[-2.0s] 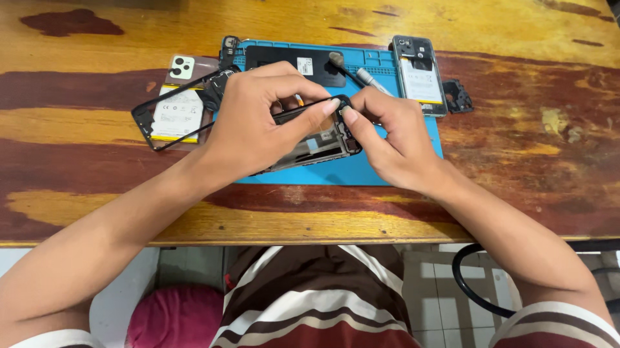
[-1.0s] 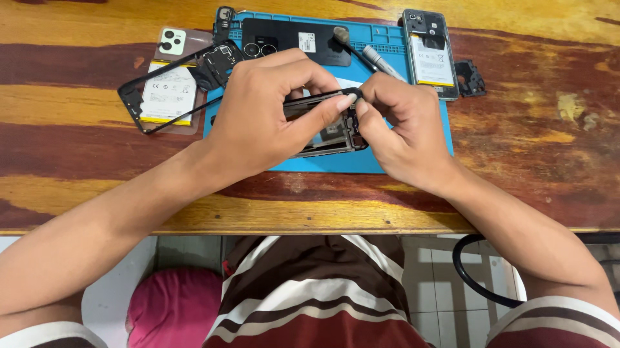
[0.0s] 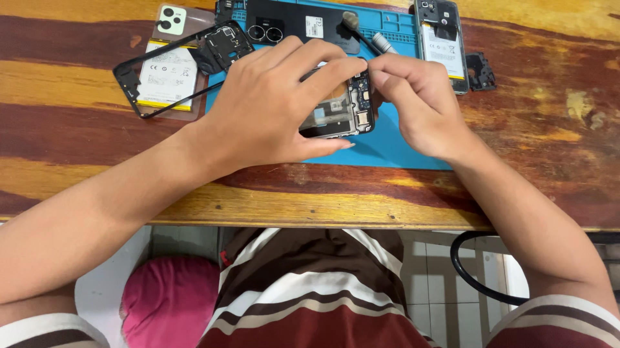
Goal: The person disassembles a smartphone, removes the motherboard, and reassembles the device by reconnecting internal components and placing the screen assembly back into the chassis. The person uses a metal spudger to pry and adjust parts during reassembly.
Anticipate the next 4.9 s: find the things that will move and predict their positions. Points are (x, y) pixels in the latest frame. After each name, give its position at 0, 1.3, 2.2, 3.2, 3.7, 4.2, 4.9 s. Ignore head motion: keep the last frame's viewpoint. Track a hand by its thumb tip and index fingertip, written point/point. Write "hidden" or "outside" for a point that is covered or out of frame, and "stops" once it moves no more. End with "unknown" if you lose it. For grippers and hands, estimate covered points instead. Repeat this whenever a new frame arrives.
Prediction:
open smartphone chassis: (322, 114) (319, 139) (329, 122) (325, 114) (322, 109) (323, 112) (326, 126)
left hand: (343, 143)/(356, 66) (332, 174)/(365, 110) (352, 91)/(358, 68) (347, 140)/(370, 68) (346, 139)/(363, 66) (342, 138)/(362, 72) (333, 150)/(361, 86)
right hand: (380, 76)/(366, 91) (373, 127)/(375, 138) (362, 102)/(362, 107) (377, 80)/(361, 85) (382, 100)/(364, 98) (382, 101)/(364, 101) (370, 114)/(372, 123)

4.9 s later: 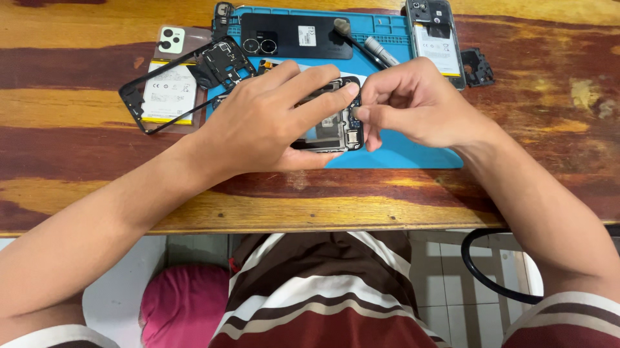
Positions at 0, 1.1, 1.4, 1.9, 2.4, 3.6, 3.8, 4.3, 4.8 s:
left hand: (327, 153)/(347, 89) (325, 159)/(346, 95) (331, 163)/(349, 92) (337, 159)/(348, 89) (339, 155)/(345, 88) (340, 158)/(344, 85) (342, 152)/(342, 77) (346, 143)/(339, 76) (344, 140)/(338, 70)
right hand: (361, 116)/(364, 125) (360, 110)/(375, 129) (364, 107)/(381, 129) (363, 97)/(383, 129) (360, 92)/(372, 125) (358, 89)/(374, 129) (358, 84)/(370, 124) (358, 77)/(358, 109) (356, 85)/(360, 110)

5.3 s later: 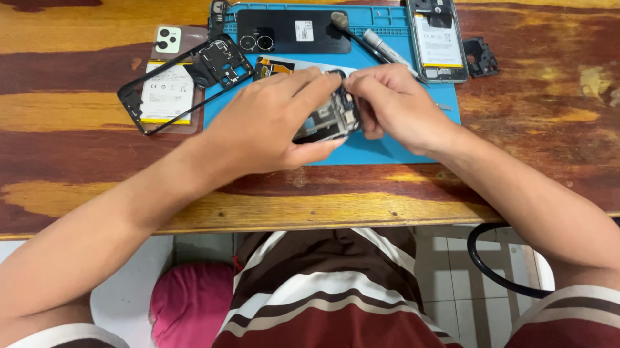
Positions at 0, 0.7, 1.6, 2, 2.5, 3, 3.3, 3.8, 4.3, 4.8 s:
open smartphone chassis: (315, 120) (304, 145) (308, 147) (307, 146) (300, 142) (300, 141) (304, 136) (302, 139) (306, 137) (308, 140)
small white and black speaker module: hidden hidden (389, 84) (382, 78) (337, 140) (346, 136) (340, 133) (335, 141) stops
left hand: (335, 142)/(337, 78) (313, 179)/(331, 120) (323, 177)/(328, 127) (319, 178)/(331, 123) (309, 175)/(318, 112) (315, 174)/(329, 102) (319, 175)/(320, 104) (315, 175)/(319, 118) (312, 171)/(319, 120) (315, 173)/(323, 132)
right hand: (351, 79)/(352, 109) (362, 67)/(366, 63) (390, 59)/(384, 53) (391, 83)/(391, 70) (348, 157)/(346, 133) (359, 138)/(344, 133) (347, 136)/(341, 121) (336, 139)/(337, 139) (333, 149)/(340, 126) (327, 157)/(343, 128)

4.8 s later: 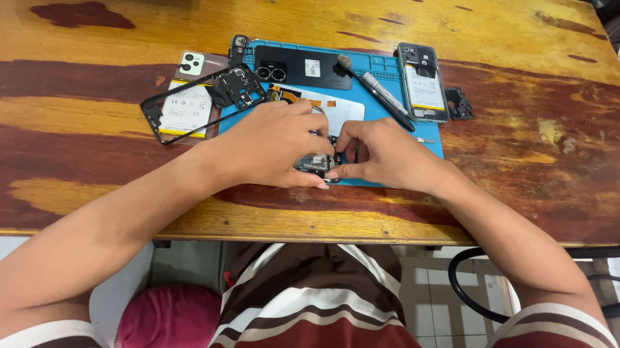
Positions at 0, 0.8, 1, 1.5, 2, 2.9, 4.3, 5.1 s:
open smartphone chassis: (312, 162) (318, 169) (324, 160) (327, 153) (331, 146) (308, 169) (306, 169) (291, 161)
left hand: (317, 192)/(325, 157) (318, 198)/(313, 171) (317, 197)/(306, 174) (317, 205)/(328, 179) (313, 198)/(313, 176) (307, 196)/(320, 162) (310, 194)/(311, 161) (309, 178)/(304, 145)
right hand: (328, 178)/(342, 155) (358, 185)/(341, 175) (357, 187)/(341, 177) (355, 189)/(344, 180) (351, 193)/(358, 184) (346, 199)/(339, 185) (329, 198)/(340, 190) (370, 102)/(385, 111)

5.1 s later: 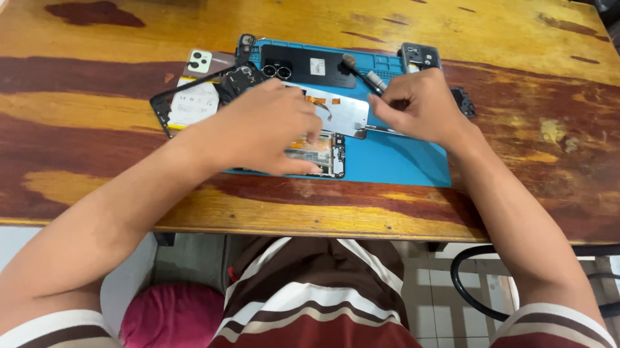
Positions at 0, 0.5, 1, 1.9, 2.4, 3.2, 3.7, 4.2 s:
open smartphone chassis: (302, 153) (302, 153) (302, 153) (302, 153) (302, 153) (302, 153) (302, 153) (289, 156)
screen assembly with orange flex cable: (327, 111) (327, 111) (314, 111) (319, 117) (321, 109) (328, 115) (331, 117) (338, 96)
left hand: (312, 174)/(307, 142) (270, 160)/(258, 104) (252, 120)/(227, 80) outside unknown
right hand: (373, 101)/(388, 109) (356, 123)/(361, 95) (351, 140)/(347, 96) (350, 146)/(348, 107) (350, 142)/(348, 96) (355, 148)/(356, 103) (357, 155)/(356, 111) (369, 119)/(363, 103)

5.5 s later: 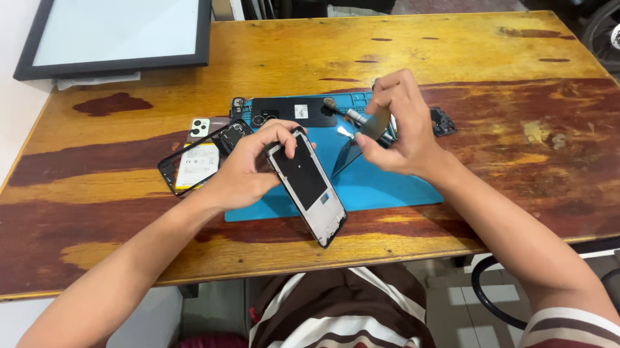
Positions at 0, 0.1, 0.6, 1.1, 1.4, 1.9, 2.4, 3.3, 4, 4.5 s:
open smartphone chassis: (306, 187) (307, 186) (321, 191) (274, 155) (285, 156) (284, 152) (287, 153) (290, 154) (288, 151) (296, 157)
screen assembly with orange flex cable: (360, 141) (359, 143) (359, 129) (343, 160) (342, 167) (335, 164) (334, 166) (329, 160) (327, 167) (333, 162)
left hand: (292, 177)/(287, 160) (293, 178)/(290, 156) (303, 159)/(310, 128) (248, 116)/(261, 86) (248, 116)/(263, 83) (241, 122)/(261, 81) (250, 127)/(261, 84) (252, 122)/(266, 86) (261, 122)/(263, 86) (276, 133)/(276, 92)
right hand: (360, 136)/(373, 111) (356, 139)/(366, 103) (343, 144)/(369, 70) (331, 177)/(329, 97) (327, 186)/(319, 107) (323, 185)/(316, 104) (320, 184)/(309, 119) (324, 184)/(317, 108) (319, 189)/(312, 114) (324, 173)/(315, 109)

